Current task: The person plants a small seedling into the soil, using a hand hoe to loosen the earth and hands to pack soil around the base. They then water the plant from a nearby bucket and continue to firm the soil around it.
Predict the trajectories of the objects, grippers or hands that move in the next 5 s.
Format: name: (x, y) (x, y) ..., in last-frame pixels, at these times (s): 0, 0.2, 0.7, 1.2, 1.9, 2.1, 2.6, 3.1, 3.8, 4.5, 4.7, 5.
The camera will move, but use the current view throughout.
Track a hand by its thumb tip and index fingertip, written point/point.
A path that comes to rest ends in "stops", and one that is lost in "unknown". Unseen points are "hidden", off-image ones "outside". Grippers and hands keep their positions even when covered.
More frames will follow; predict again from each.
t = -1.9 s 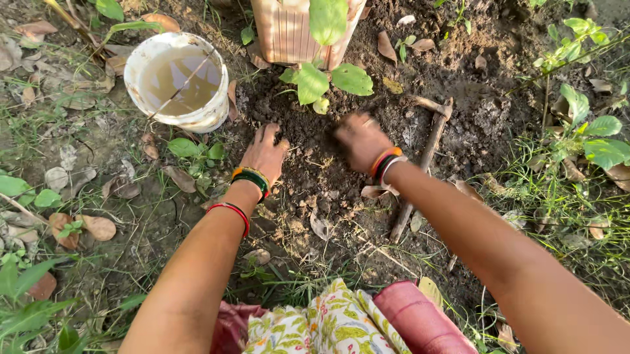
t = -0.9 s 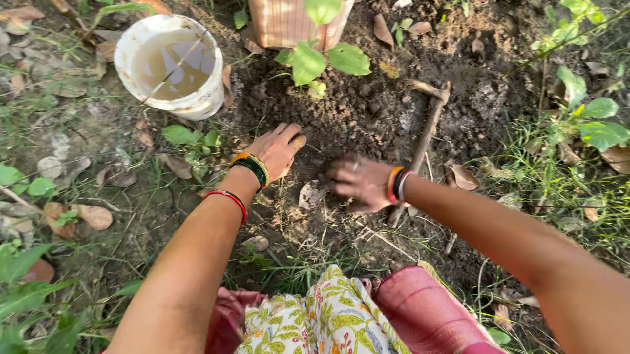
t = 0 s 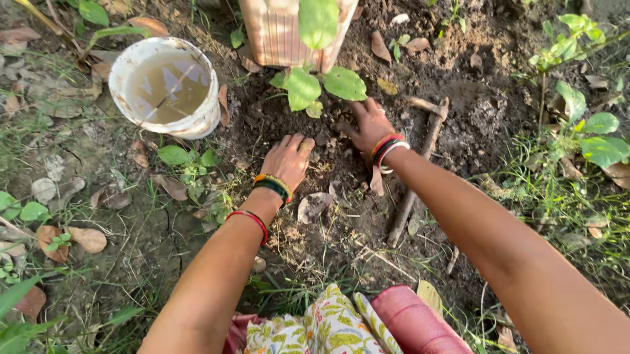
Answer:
left hand: (302, 161)/(307, 143) (303, 152)/(277, 127) (289, 153)/(268, 131) (249, 162)/(239, 128) (307, 141)/(291, 132) (295, 134)/(303, 136) (281, 79)/(272, 86) (289, 83)/(294, 89) (298, 111)/(271, 86) (308, 151)/(296, 120) (307, 130)/(302, 115) (298, 94)/(294, 83)
right hand: (340, 127)/(352, 102) (335, 122)/(354, 94) (304, 143)/(322, 120) (365, 129)/(365, 104) (309, 153)/(325, 123) (314, 146)/(322, 121) (326, 76)/(322, 85) (314, 77)/(315, 83) (347, 104)/(339, 77) (315, 152)/(327, 117) (313, 137)/(323, 113) (315, 88)/(316, 74)

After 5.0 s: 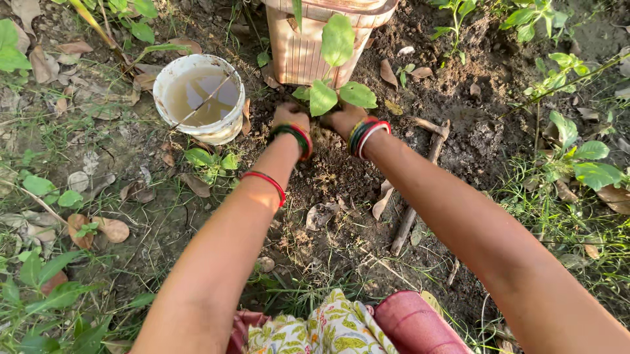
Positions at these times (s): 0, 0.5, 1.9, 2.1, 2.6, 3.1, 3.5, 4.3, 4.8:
green leafy seedling: (331, 84) (331, 84) (311, 111) (308, 114) (315, 109) (328, 88) stops
left hand: (300, 119)/(297, 109) (274, 126)/(258, 115) (290, 142)/(297, 116) (297, 143)/(286, 114) (293, 179)/(272, 135) (296, 136)/(292, 117) (269, 143)/(270, 130) (227, 87)/(229, 89) (195, 83)/(213, 89)
right hand: (316, 114)/(317, 102) (333, 104)/(333, 110) (318, 137)/(311, 116) (320, 124)/(317, 104) (304, 182)/(324, 142) (310, 128)/(324, 119) (339, 139)/(341, 120) (287, 125)/(291, 119) (298, 127)/(294, 130)

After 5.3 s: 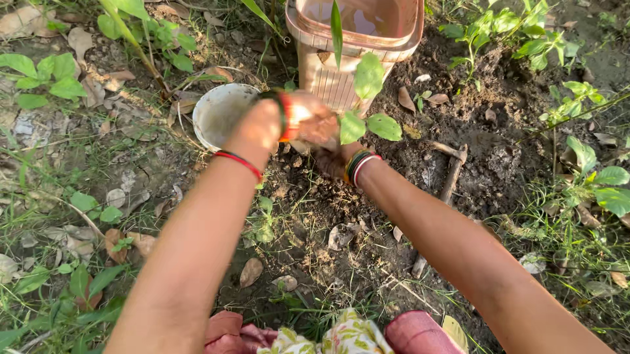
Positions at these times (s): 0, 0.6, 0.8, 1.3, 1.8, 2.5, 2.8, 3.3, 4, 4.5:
left hand: (330, 110)/(337, 117) (326, 183)/(299, 148) (331, 205)/(301, 150) (309, 161)/(282, 137) (302, 140)/(293, 126) (300, 139)/(294, 129) (303, 144)/(301, 135) (313, 173)/(305, 134) (327, 188)/(298, 140) (319, 196)/(297, 152)
right hand: (333, 134)/(324, 141) (356, 176)/(369, 150) (348, 207)/(368, 157) (356, 156)/(368, 139) (340, 152)/(354, 137) (323, 133)/(319, 126) (335, 135)/(325, 128) (341, 173)/(341, 154) (344, 179)/(353, 141) (327, 211)/(351, 160)

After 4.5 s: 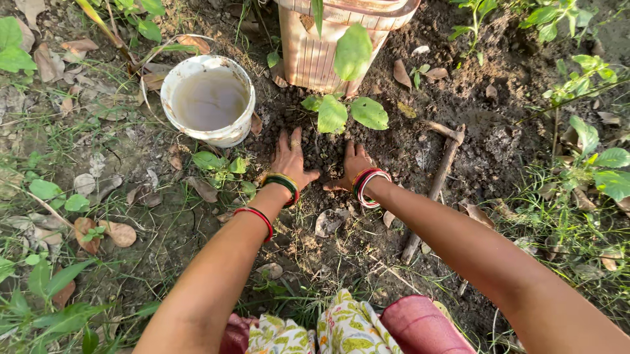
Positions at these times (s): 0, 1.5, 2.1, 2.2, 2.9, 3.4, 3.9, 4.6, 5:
green leafy seedling: (342, 100) (342, 100) (342, 100) (342, 100) (342, 100) (342, 100) (342, 100) (326, 97) (341, 89)
left hand: (318, 176)/(296, 128) (266, 159)/(264, 128) (279, 183)/(279, 138) (293, 186)/(279, 139) (332, 183)/(296, 124) (333, 177)/(295, 118) (328, 160)/(312, 110) (318, 140)/(311, 118) (324, 158)/(309, 107)
right hand: (326, 191)/(354, 139) (279, 170)/(274, 135) (315, 197)/(300, 186) (326, 181)/(306, 180) (345, 186)/(365, 132) (345, 177)/(367, 126) (334, 162)/(352, 118) (320, 137)/(317, 116) (349, 111)/(344, 101)

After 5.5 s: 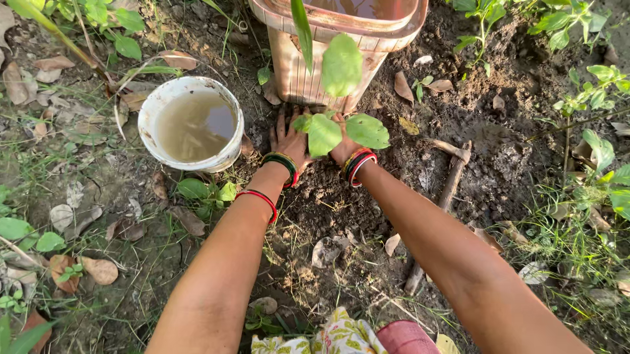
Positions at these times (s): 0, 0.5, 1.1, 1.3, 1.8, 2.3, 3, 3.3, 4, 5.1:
green leafy seedling: (334, 116) (334, 116) (334, 116) (332, 131) (313, 159) (341, 111) stops
left hand: (311, 157)/(309, 116) (312, 147)/(297, 111) (306, 163)/(276, 106) (309, 160)/(287, 109) (306, 168)/(309, 137) (299, 198)/(283, 132) (316, 137)/(300, 114) (315, 143)/(292, 117) (320, 152)/(309, 128) (327, 177)/(308, 129)
right hand: (320, 134)/(317, 117) (318, 139)/(315, 123) (345, 139)/(341, 128) (335, 139)/(331, 121) (317, 146)/(315, 121) (326, 200)/(349, 139) (315, 158)/(322, 123) (319, 165)/(336, 117) (336, 158)/(351, 127) (327, 155)/(325, 148)

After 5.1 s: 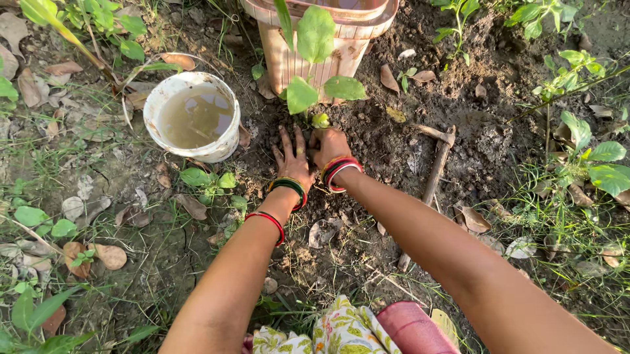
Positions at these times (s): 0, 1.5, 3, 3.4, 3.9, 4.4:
left hand: (317, 171)/(296, 126) (320, 175)/(280, 116) (306, 157)/(289, 113) (307, 165)/(284, 108) (318, 139)/(290, 116) (307, 130)/(300, 109)
right hand: (315, 149)/(313, 143) (316, 122)/(311, 113) (314, 128)/(312, 111) (329, 145)/(337, 109) (302, 169)/(313, 120) (299, 147)/(309, 110)

